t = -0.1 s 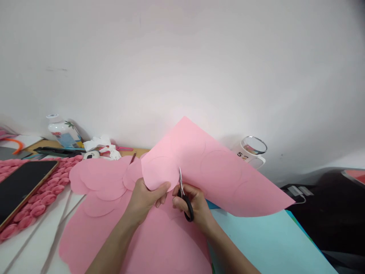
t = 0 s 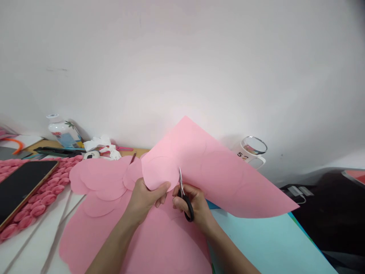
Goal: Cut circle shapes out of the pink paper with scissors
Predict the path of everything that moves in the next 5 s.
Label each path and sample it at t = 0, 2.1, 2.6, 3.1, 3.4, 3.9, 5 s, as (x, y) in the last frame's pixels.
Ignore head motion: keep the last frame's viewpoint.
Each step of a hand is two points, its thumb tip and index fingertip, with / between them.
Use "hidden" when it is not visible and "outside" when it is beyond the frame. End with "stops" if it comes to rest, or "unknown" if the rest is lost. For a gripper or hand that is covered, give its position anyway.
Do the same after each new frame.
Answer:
black-handled scissors: (183, 195) hidden (184, 212) (189, 205) (186, 187) (176, 197) (181, 194)
pink paper sheet: (208, 169) (196, 204) (182, 188) (171, 175) (171, 164) (174, 159) (177, 162)
left hand: (170, 185)/(161, 201) (161, 174)/(164, 179) unknown

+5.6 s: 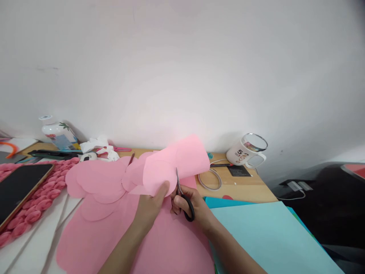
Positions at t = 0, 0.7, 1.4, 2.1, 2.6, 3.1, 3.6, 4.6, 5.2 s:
pink paper sheet: (177, 162) (177, 163) (178, 164) (182, 168) (182, 168) (183, 169) stops

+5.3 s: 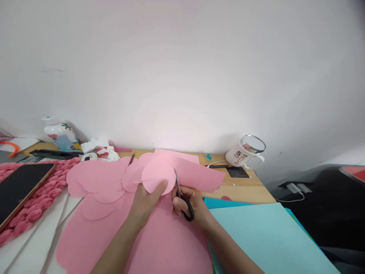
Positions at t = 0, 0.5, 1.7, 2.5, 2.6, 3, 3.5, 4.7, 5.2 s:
left hand: (167, 179)/(167, 179) (166, 179)/(166, 179) (171, 182)/(168, 181) (170, 181)/(168, 185) (170, 181)/(168, 185) (169, 181)/(168, 187) (166, 176)/(167, 181) (174, 186)/(169, 181) (174, 186)/(170, 182)
right hand: (173, 201)/(178, 207) (172, 200)/(178, 207) (171, 200)/(176, 200) (173, 198)/(177, 203) (173, 198)/(178, 204) (174, 198)/(179, 205) (172, 199)/(178, 208) (171, 204)/(178, 200) (171, 202)/(176, 200)

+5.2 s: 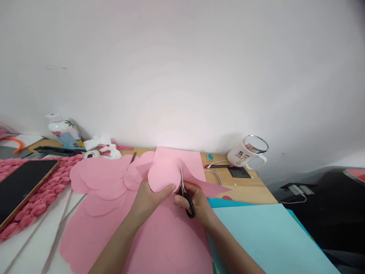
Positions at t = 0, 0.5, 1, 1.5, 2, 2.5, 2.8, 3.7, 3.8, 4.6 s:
pink paper sheet: (186, 174) (191, 179) (195, 184) (197, 185) (197, 186) (205, 189) (206, 189) (207, 187) (207, 187) (208, 191)
left hand: (175, 184)/(171, 180) (174, 183)/(170, 183) (173, 182)/(170, 190) (173, 182)/(168, 190) (172, 177)/(170, 177) (175, 185)/(172, 181) (175, 185)/(173, 182) (173, 183)/(170, 187) (173, 183)/(170, 187) (174, 181)/(171, 177)
right hand: (172, 200)/(177, 198) (173, 198)/(178, 200) (175, 197)/(180, 202) (174, 196)/(181, 203) (171, 200)/(178, 205) (172, 201)/(181, 200) (172, 200)/(179, 199) (174, 198)/(180, 202) stops

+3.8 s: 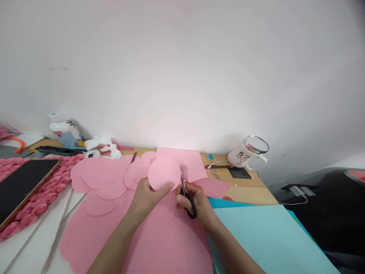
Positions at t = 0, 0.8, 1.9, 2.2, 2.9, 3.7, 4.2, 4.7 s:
pink paper sheet: (208, 187) (210, 192) (207, 187) (206, 186) (205, 183) (203, 179) stops
left hand: (173, 183)/(170, 187) (174, 181)/(171, 177) (173, 183)/(171, 183) (173, 183)/(170, 184) (171, 181)/(169, 184) (173, 183)/(170, 181) (173, 183)/(169, 182) (172, 181)/(168, 185)

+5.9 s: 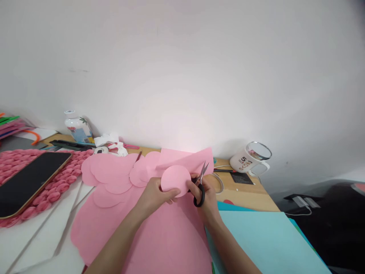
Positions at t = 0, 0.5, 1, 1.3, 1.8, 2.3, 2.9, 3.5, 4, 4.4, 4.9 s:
black-handled scissors: (200, 184) (203, 184) (199, 186) (202, 185) (189, 191) stops
pink paper circle: (176, 181) (179, 178) (176, 180) (180, 177) (168, 170) (171, 171) stops
left hand: (180, 188)/(179, 189) (174, 178)/(169, 187) (172, 175)/(169, 183) (182, 185)/(183, 190) (172, 177)/(170, 189) (174, 177)/(170, 188) (173, 177)/(168, 188) (173, 178)/(167, 192) stops
right hand: (188, 181)/(190, 180) (191, 181)/(193, 184) (186, 185)/(192, 190) (188, 183)/(193, 188) (179, 195)/(181, 191) (177, 196)/(180, 193) (179, 192)/(181, 193) (180, 193)/(181, 195) (181, 193)/(182, 194) (180, 192)/(182, 196) (180, 192)/(182, 198)

